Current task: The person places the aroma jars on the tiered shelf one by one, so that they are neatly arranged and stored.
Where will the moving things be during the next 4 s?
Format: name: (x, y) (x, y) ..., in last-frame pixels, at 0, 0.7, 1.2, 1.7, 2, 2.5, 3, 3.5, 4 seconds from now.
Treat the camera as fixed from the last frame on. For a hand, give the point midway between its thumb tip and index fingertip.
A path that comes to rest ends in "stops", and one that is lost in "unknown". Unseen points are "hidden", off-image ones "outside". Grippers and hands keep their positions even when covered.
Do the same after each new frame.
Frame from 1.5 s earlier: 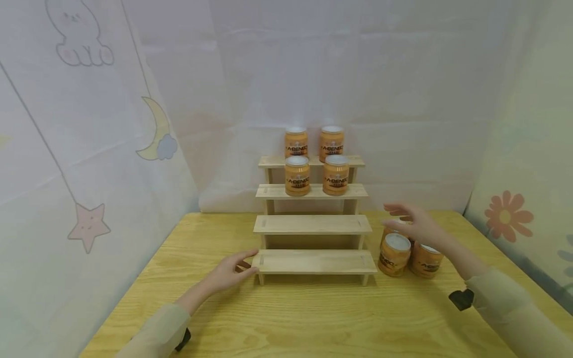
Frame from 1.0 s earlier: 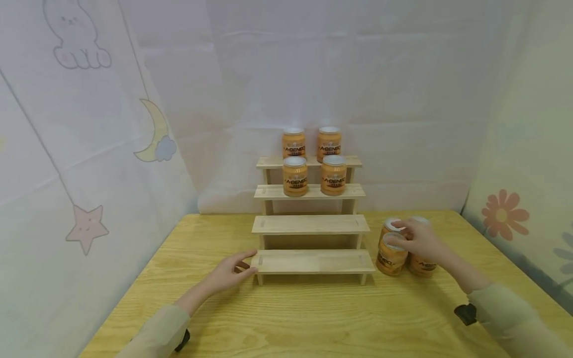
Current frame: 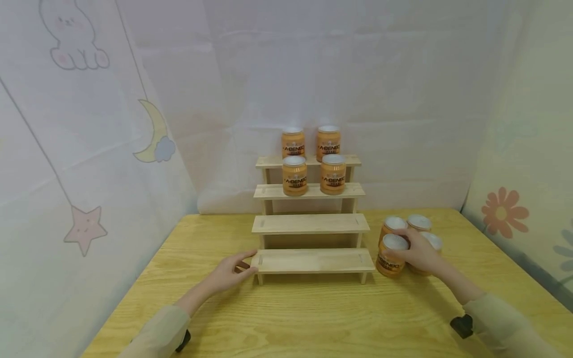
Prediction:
orange aroma jar with silver lid: (391, 256) (392, 257) (393, 261) (399, 257) (396, 236) (357, 217) (319, 214) (300, 212) (295, 211)
right hand: (381, 241) (383, 247) (385, 250) (391, 246) (387, 226) (347, 204) (309, 201) (290, 201) (285, 201)

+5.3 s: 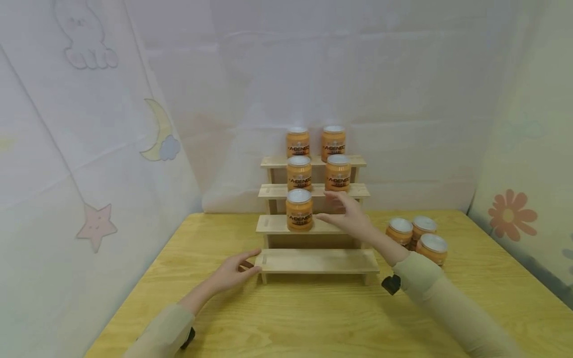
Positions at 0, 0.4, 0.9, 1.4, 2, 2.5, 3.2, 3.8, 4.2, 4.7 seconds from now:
orange aroma jar with silver lid: (431, 254) (431, 254) (431, 254) (431, 254) (431, 254) (426, 259) (426, 260) (409, 236) (386, 218) (357, 210)
right hand: (313, 204) (346, 206) (393, 214) (416, 230) (415, 239) (418, 245) (418, 247) (401, 224) (377, 206) (348, 198)

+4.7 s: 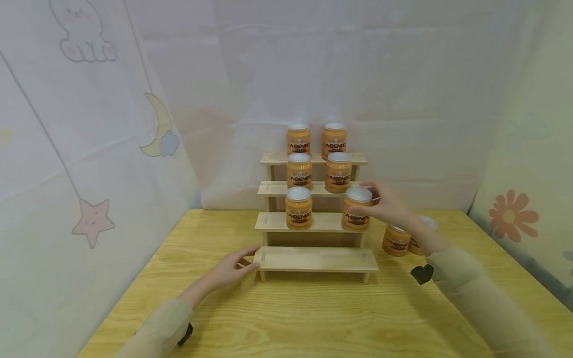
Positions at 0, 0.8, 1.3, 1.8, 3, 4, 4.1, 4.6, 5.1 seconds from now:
orange aroma jar with silver lid: (357, 209) (347, 208) stops
right hand: (348, 197) (336, 197) (334, 197) (334, 195) (379, 208) (385, 231) stops

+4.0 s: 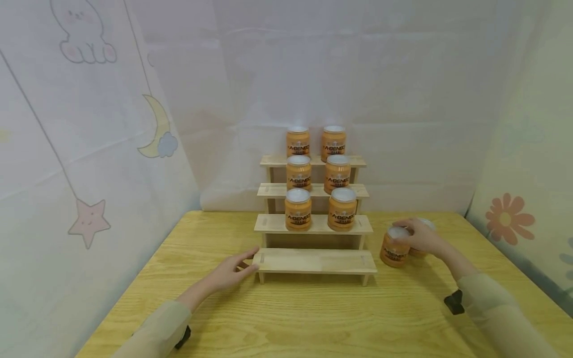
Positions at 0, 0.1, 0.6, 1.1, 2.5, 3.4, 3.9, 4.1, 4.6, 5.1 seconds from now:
orange aroma jar with silver lid: (395, 247) (395, 247) (395, 248) (396, 248) (383, 246) (321, 243) (304, 254) (302, 252) (299, 250) (298, 249)
right hand: (384, 232) (384, 233) (384, 235) (385, 237) (376, 235) (311, 234) (294, 243) (291, 244) stops

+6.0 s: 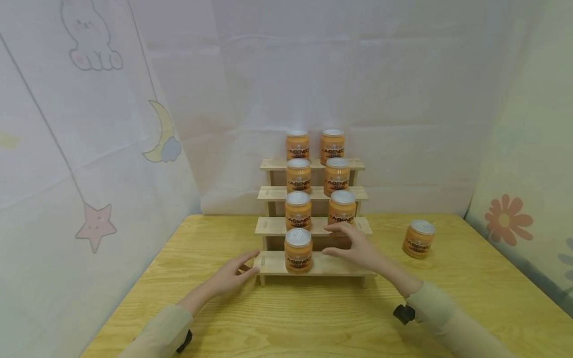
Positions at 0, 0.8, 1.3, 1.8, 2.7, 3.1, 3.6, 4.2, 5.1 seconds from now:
orange aroma jar with silver lid: (418, 240) (418, 240) (418, 240) (417, 238) (414, 244) (410, 252) (406, 266) (395, 276) (351, 254)
right hand: (317, 240) (373, 219) (399, 218) (411, 223) (406, 235) (402, 243) (396, 259) (387, 267) (340, 245)

